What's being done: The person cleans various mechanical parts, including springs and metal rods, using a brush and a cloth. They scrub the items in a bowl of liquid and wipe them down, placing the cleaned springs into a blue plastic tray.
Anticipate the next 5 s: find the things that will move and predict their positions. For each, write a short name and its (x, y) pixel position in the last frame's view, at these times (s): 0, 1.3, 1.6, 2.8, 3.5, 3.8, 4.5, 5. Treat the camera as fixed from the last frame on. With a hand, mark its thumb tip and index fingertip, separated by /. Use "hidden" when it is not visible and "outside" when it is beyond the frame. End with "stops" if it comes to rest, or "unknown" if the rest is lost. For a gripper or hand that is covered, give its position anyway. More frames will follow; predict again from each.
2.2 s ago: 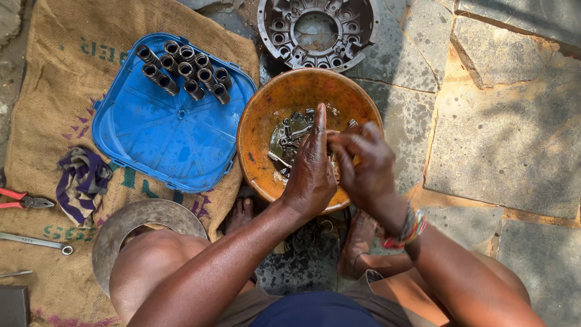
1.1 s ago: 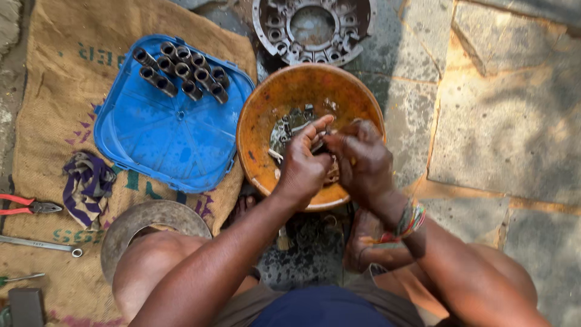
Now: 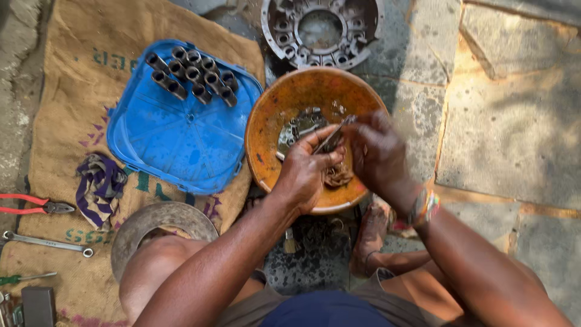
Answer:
metal clutch lever: (331, 137) (328, 141) (332, 136) (335, 139) (344, 130) (340, 122) stops
small sandpaper scrap: hidden hidden hidden (363, 118) (356, 115) (352, 119) (340, 129) (331, 136)
left hand: (337, 156)/(338, 127) (336, 158)/(342, 128) (337, 157)/(339, 129) (334, 159)/(336, 129) (347, 144)/(345, 112) (344, 144)/(340, 111) (326, 124)/(339, 113) (330, 144)/(323, 93)
right hand: (354, 133)/(348, 127) (348, 141)/(341, 137) (353, 129)/(349, 126) (369, 120)/(368, 118) (357, 121)/(357, 120) (348, 118)/(348, 123) (346, 118)/(347, 116) (336, 149)/(336, 141)

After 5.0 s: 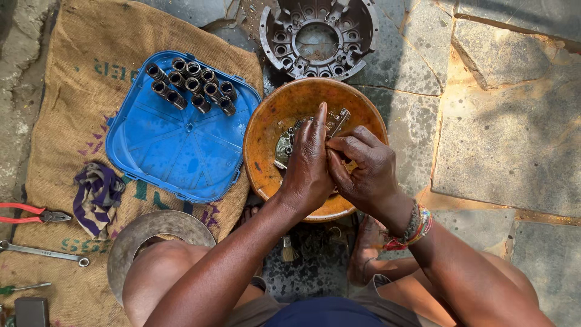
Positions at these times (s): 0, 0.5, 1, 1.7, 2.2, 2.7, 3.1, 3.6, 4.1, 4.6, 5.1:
metal clutch lever: (336, 127) (339, 132) (334, 130) (336, 138) (330, 143) (339, 136) (335, 142) (325, 149) (331, 145) (323, 148) (321, 148)
small sandpaper scrap: (328, 144) (334, 127) (339, 111) (335, 138) (358, 121) (380, 105) (345, 136) (349, 133) (353, 129) (332, 145) (330, 142)
left hand: (327, 151)/(319, 101) (331, 156)/(323, 103) (324, 160)/(315, 105) (326, 165)/(318, 107) (328, 161)/(319, 105) (332, 160)/(346, 127) (332, 146)/(346, 135) (312, 117)/(339, 142) (310, 114)/(339, 139) (305, 121)/(333, 137) (300, 125)/(326, 134)
right hand: (333, 155)/(333, 148) (355, 127)/(352, 118) (351, 122)/(347, 113) (345, 150)/(342, 140) (344, 138)/(339, 136) (389, 108)/(386, 106) (348, 151)/(347, 142) (342, 147)/(341, 141) (361, 139)/(356, 129) (338, 150)/(336, 145) (340, 143)/(334, 143)

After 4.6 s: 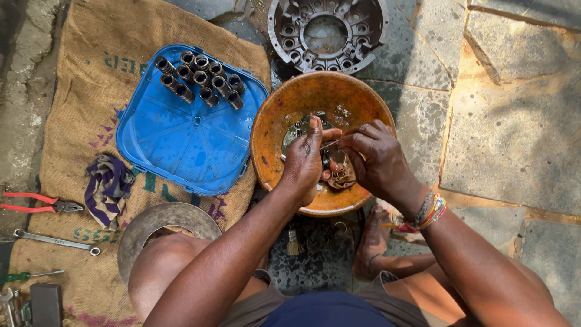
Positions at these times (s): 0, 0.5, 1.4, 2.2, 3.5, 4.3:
metal clutch lever: (330, 146) (328, 146) (325, 138) (333, 139) stops
small sandpaper scrap: (339, 143) (337, 140) (334, 134) (351, 129) (365, 112) (352, 119)
left hand: (312, 119)/(339, 135) (307, 122)/(332, 133) (307, 119)/(330, 124) (307, 112)/(336, 117) stops
right hand: (345, 148)/(342, 143) (346, 141)/(340, 141) (346, 140)/(336, 133) (357, 128)/(354, 128) (376, 116)/(370, 111) (359, 122)/(359, 118)

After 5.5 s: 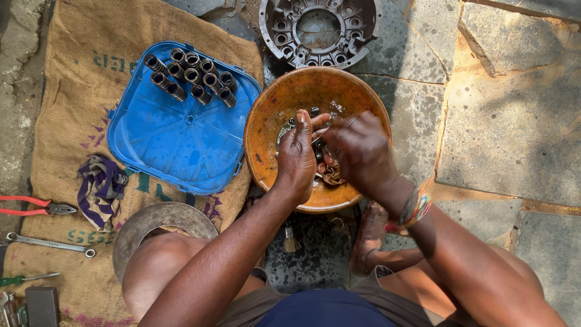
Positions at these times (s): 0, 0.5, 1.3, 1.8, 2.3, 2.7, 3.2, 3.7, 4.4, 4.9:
left hand: (298, 115)/(328, 117) (299, 115)/(327, 120) (297, 114)/(329, 120) (301, 111)/(335, 117) (299, 111)/(331, 119) (298, 114)/(328, 122) (295, 112)/(326, 119) (288, 109)/(338, 120) (290, 118)/(327, 122) (290, 124)/(322, 127)
right hand: (336, 138)/(325, 139) (336, 148)/(324, 145) (352, 104)/(348, 112) (343, 130)/(337, 129) (336, 140)/(329, 138) (341, 133)/(334, 136) (336, 140)/(329, 145) (351, 130)/(346, 128) (346, 133)/(337, 138) (338, 140)/(332, 138)

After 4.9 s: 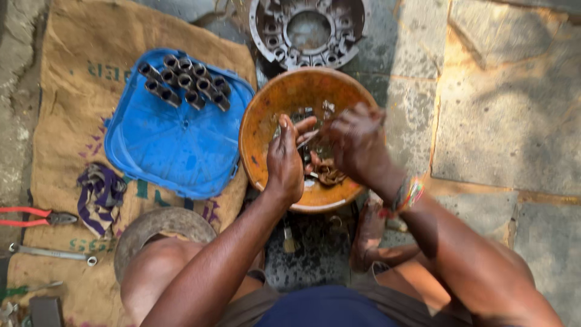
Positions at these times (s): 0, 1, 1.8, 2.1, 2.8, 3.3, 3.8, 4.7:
metal clutch lever: (310, 141) (319, 136) (321, 136) (324, 130) (323, 130) (325, 127) (323, 129) (323, 132)
small sandpaper scrap: (336, 115) (352, 111) (331, 126) (366, 99) (359, 98) (352, 105) (343, 111) (334, 122)
left hand: (281, 123)/(314, 125) (285, 114)/(321, 120) (322, 141)/(325, 124) (324, 137)/(328, 120) (325, 137)/(329, 119) (325, 137)/(330, 120) (323, 133)/(328, 115) (317, 123)/(322, 128)
right hand: (329, 136)/(323, 135) (358, 115)/(355, 112) (336, 132)/(336, 126) (373, 100)/(371, 96) (364, 104)/(358, 102) (367, 108)/(357, 104) (360, 111)/(351, 106) (341, 119)/(339, 117)

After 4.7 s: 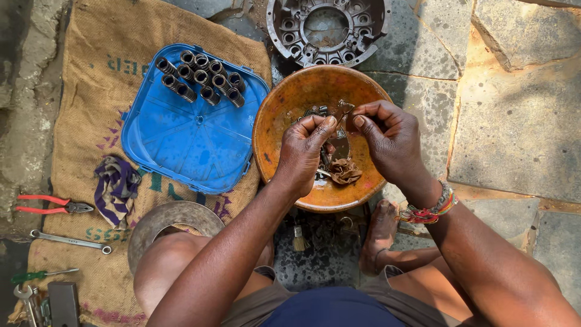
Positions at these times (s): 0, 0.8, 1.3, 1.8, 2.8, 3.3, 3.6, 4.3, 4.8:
metal clutch lever: (338, 132) (340, 128) (331, 139) (332, 141) (327, 142) (323, 148) (329, 141) (329, 145) (324, 147)
small sandpaper scrap: (350, 122) (362, 103) (352, 115) (343, 127) hidden hidden hidden hidden hidden
left hand: (332, 122)/(337, 128) (342, 142)/(342, 122) (341, 152)/(343, 130) (335, 154)/(341, 134) (331, 155)/(338, 132) (333, 156)/(338, 133) (330, 158)/(336, 134) (333, 158)/(337, 135) (334, 154)/(339, 134)
right hand: (358, 119)/(356, 117) (371, 113)/(369, 107) (349, 141)/(343, 133) (350, 136)/(339, 137) (341, 148)/(333, 143) (345, 141)/(336, 145) (352, 141)/(339, 137) (348, 140)/(336, 135) (349, 142)/(341, 140)

